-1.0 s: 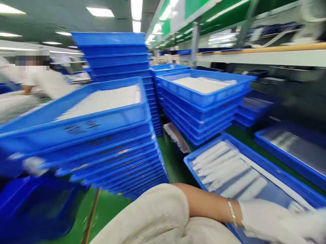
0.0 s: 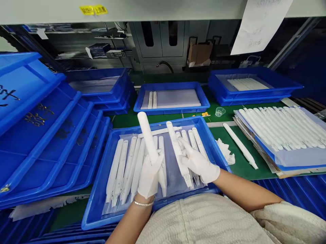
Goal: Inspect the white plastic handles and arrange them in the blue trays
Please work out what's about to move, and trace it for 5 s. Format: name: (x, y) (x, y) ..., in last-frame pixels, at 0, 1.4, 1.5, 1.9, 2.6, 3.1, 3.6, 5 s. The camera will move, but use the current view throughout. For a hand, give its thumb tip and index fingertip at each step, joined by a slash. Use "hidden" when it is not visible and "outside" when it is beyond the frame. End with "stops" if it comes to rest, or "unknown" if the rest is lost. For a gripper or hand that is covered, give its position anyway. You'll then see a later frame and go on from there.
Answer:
white plastic handle: (150, 146) (160, 154) (160, 154) (160, 154) (171, 156) (179, 157) (175, 161) (176, 161)
white plastic handle: (179, 154) (179, 162) stops
small metal blade tool: (197, 116) hidden hidden (206, 111) (208, 136) (192, 147) (196, 153) (190, 155)
left hand: (164, 154)/(161, 150) (157, 148)/(165, 148) (156, 148)/(166, 148) (155, 147)/(167, 148) (165, 149)/(180, 150) (177, 152)/(181, 154) (172, 152)/(180, 162) (174, 156)/(181, 165)
right hand: (181, 158)/(177, 141) (205, 122)/(202, 117) (204, 121)/(203, 118) (207, 113)/(210, 114) (205, 136)/(204, 128) (181, 146)/(185, 151) (192, 142)/(189, 151) (187, 155)/(181, 160)

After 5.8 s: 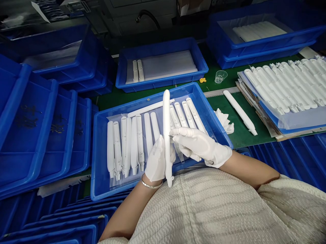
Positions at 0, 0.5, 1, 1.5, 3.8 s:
white plastic handle: (167, 138) (167, 138) (167, 138) (167, 138) outside
small metal blade tool: (173, 136) (173, 136) (173, 136) (173, 136) (204, 109)
right hand: (174, 137)/(165, 137) (174, 137)/(166, 136) (173, 138)/(166, 135) (174, 136)/(166, 134) outside

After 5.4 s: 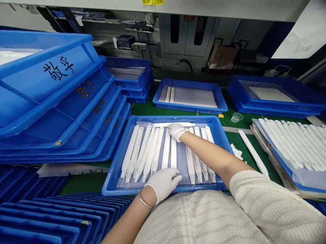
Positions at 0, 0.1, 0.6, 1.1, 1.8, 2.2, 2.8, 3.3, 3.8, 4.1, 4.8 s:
white plastic handle: (166, 150) (166, 150) (171, 149) (186, 144) (189, 135) (195, 142) (181, 138) (180, 139) (182, 138) (179, 135) (188, 140)
white plastic handle: (174, 152) (174, 152) (179, 151) (195, 147) (200, 141) (209, 151) (199, 142) (201, 146) (198, 143) (199, 141) (202, 148)
left hand: (181, 176)/(179, 176) (181, 176)/(179, 176) (177, 171)/(179, 171) (200, 183)/(201, 172) (204, 176)/(204, 183) (209, 189)/(210, 190) (204, 173)/(201, 176) (203, 184)/(203, 181) (201, 174)/(203, 173) (204, 174)/(202, 162) (207, 184)/(205, 183)
right hand: (165, 134)/(167, 130) (163, 134)/(168, 130) (170, 127)/(176, 127) (185, 110)/(190, 111) (181, 161)/(184, 163) (205, 107)/(206, 107) (189, 157)/(191, 158) (215, 112)/(213, 109) unknown

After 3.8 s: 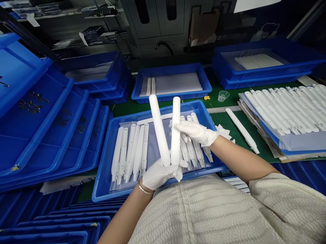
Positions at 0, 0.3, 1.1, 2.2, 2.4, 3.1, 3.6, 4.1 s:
white plastic handle: (160, 132) (158, 129) (167, 133) (171, 134) (163, 133) (169, 135) (171, 132) (161, 128)
white plastic handle: (176, 135) (177, 132) (182, 139) (193, 143) (182, 137) (179, 137) (180, 133) (181, 131)
left hand: (180, 166)/(185, 164) (183, 165)/(185, 152) (186, 174)/(188, 172) (180, 187)/(186, 180) (176, 177)/(184, 161) (184, 176)/(190, 167) (186, 168)/(185, 160) (172, 144)/(168, 142)

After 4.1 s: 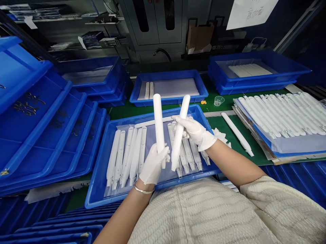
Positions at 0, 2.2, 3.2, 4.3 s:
white plastic handle: (159, 131) (170, 137) (166, 132) (166, 136)
white plastic handle: (179, 134) (176, 139) (172, 134) (171, 136)
left hand: (170, 147)/(166, 145) (181, 161)/(175, 154) (178, 145)/(174, 150) (184, 164)/(179, 160)
right hand: (174, 117)/(174, 125) (168, 123)/(170, 128) (166, 121)/(168, 127) (159, 146)/(169, 144)

